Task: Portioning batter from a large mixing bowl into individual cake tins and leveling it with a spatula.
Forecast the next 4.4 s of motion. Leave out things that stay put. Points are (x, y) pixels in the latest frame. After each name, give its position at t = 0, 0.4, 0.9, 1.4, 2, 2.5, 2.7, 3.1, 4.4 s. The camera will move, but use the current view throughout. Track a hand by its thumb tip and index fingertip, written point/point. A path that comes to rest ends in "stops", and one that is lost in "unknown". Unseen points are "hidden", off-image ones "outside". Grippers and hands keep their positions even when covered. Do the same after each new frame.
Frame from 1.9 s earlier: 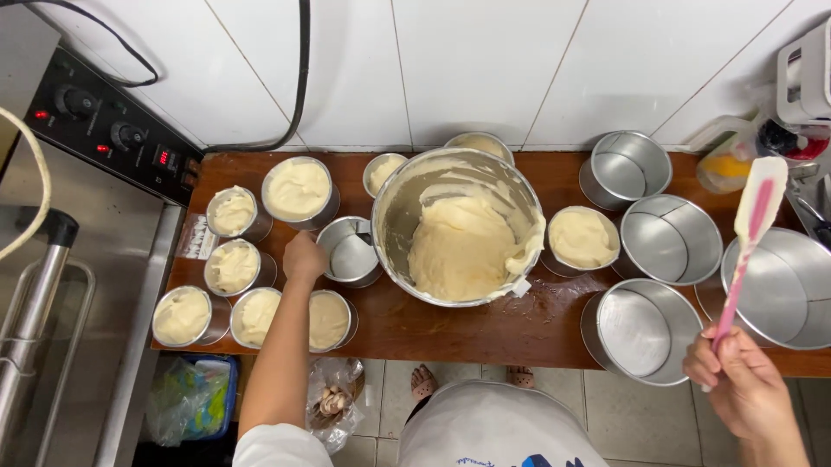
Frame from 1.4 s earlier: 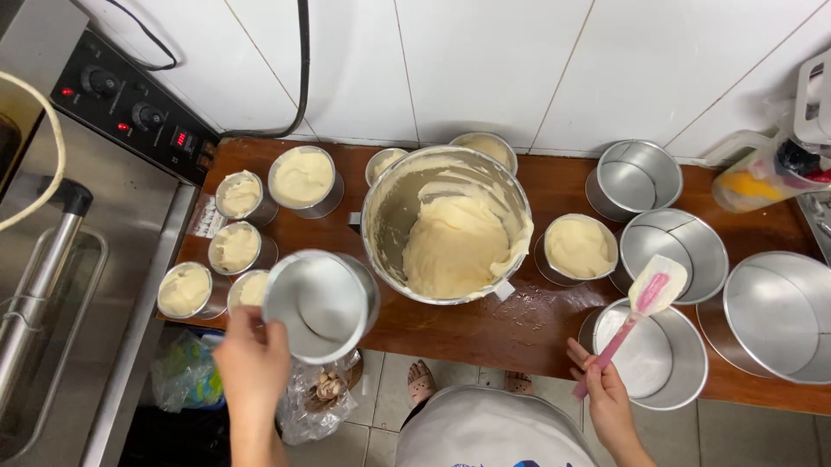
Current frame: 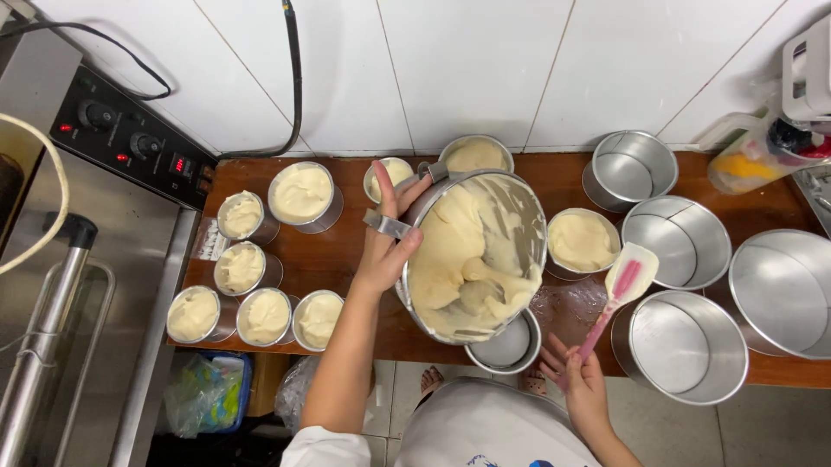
large steel mixing bowl: (467, 256) (412, 233) (391, 248) (407, 239) (418, 233) (422, 230) (419, 232) (417, 227) (380, 225)
pink-handled spatula: (605, 315) (568, 305) (514, 276) (502, 234) (504, 268) (508, 275) (510, 284) (506, 248) (514, 286)
left hand: (422, 231)/(379, 162) (394, 273)/(316, 193) (412, 296)/(369, 243) (416, 312)/(379, 279) (425, 329)/(410, 304) (428, 335)/(418, 318) (426, 327)/(413, 306) (423, 320)/(401, 292) (386, 278)/(331, 241)
right hand: (573, 356)/(565, 355) (543, 350)/(535, 351) (559, 313)/(559, 295) (534, 257)/(500, 225) (559, 282)/(527, 269) (549, 294)/(530, 275) (565, 302)/(541, 289) (554, 261)/(528, 250) (609, 315)/(562, 286)

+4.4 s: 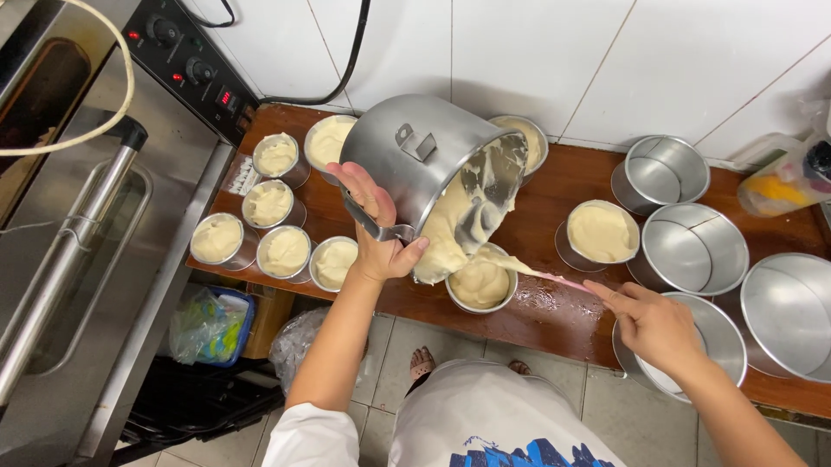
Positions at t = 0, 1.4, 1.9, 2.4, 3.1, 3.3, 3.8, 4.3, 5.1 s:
large steel mixing bowl: (431, 182) (428, 172) (413, 161) (422, 161) (418, 182) (419, 187) (419, 194) (414, 189) (414, 196)
pink-handled spatula: (539, 274) (520, 285) (513, 286) (516, 279) (511, 284) (522, 287) (521, 261) (515, 269) (522, 290)
left hand: (426, 237)/(386, 186) (375, 198)/(291, 163) (348, 182)/(299, 159) (374, 191)/(290, 152) (403, 214)/(323, 157) (406, 219)/(334, 165) (417, 228)/(361, 175) (413, 223)/(352, 172) (417, 230)/(360, 178)
right hand: (631, 316)/(589, 280) (582, 302)/(553, 290) (547, 305)/(542, 296) (550, 292)/(547, 283) (543, 297)/(538, 294) (563, 311)/(559, 303) (557, 281)/(553, 274) (549, 287)/(544, 280) (553, 311)/(548, 309)

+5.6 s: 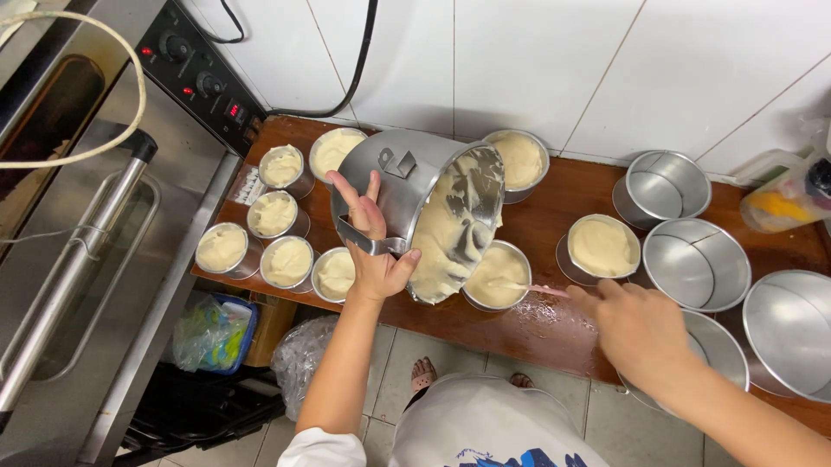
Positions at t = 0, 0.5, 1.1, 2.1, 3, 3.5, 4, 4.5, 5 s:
large steel mixing bowl: (422, 210) (471, 200) (469, 191) (406, 181) (396, 185) stops
pink-handled spatula: (539, 289) (532, 241) (532, 276) (541, 283) (537, 301) (535, 282) (531, 290) (534, 304) (543, 292)
left hand: (417, 245)/(371, 195) (467, 256)/(424, 206) (446, 222)/(390, 169) (346, 202)/(298, 192) (350, 239)/(363, 235) (474, 289)/(472, 291) (478, 286)/(475, 286) (484, 294)/(476, 292) (485, 300)/(483, 300)
right hand: (603, 313)/(576, 283) (581, 253)/(568, 243) (584, 300)/(567, 284) (615, 326)/(583, 292) (586, 337)/(571, 306) (578, 305)/(568, 294) (566, 308)/(557, 288) (571, 331)/(570, 320) (600, 334)/(581, 298)

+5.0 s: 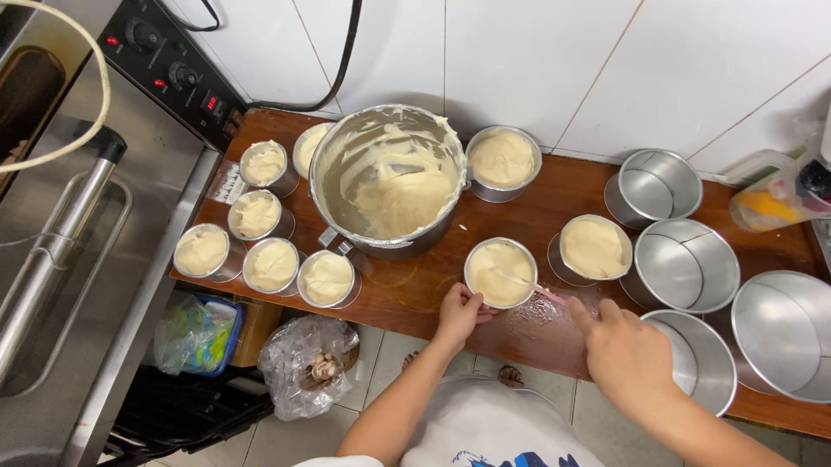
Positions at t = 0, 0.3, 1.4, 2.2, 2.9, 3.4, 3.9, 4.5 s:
large steel mixing bowl: (388, 180) (388, 180) (388, 180) (388, 180) (388, 180) (388, 180) (388, 180) (406, 169)
pink-handled spatula: (540, 291) (533, 300) (548, 315) (676, 370) (736, 384) (765, 383) (668, 305) (556, 229)
small round cake tin: (500, 274) (498, 268) (486, 281) (556, 205) (590, 179) stops
medium round cake tin: (683, 266) (683, 266) (683, 266) (683, 266) (700, 279) (737, 272) (525, 298) (515, 297)
left hand: (480, 297)/(477, 297) (479, 294)/(476, 295) (463, 303)/(462, 311) (526, 222)/(523, 228) (644, 299)/(622, 325) (667, 278)/(662, 291) (473, 311)/(472, 324) (334, 209)/(336, 199)
right hand: (598, 333)/(578, 296) (584, 337)/(563, 303) (590, 360)/(577, 350) (690, 427)/(662, 411) (729, 446)/(703, 424) (746, 443)/(725, 423) (668, 364)/(651, 360) (583, 285)/(564, 275)

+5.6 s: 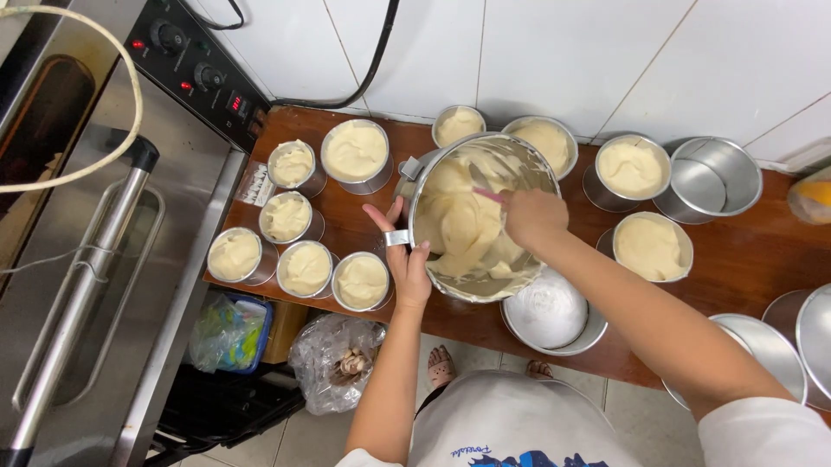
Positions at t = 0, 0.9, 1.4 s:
pink-handled spatula: (486, 195) (479, 245) (459, 241)
right hand: (506, 207)/(511, 214) (497, 262)/(501, 262) (484, 250)/(473, 253)

